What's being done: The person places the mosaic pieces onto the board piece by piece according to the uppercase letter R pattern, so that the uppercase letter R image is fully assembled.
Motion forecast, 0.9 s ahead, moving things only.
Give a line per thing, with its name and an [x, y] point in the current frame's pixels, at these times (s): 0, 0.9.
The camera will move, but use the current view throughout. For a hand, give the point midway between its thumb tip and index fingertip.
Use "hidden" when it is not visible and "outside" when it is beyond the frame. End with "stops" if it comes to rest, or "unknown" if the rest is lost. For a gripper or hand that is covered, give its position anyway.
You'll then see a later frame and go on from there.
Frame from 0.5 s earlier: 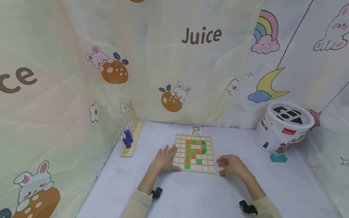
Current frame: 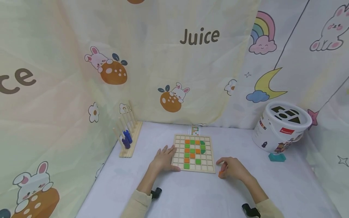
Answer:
orange square mosaic piece: [221, 174] [209, 164]
right hand: [220, 172] [211, 161]

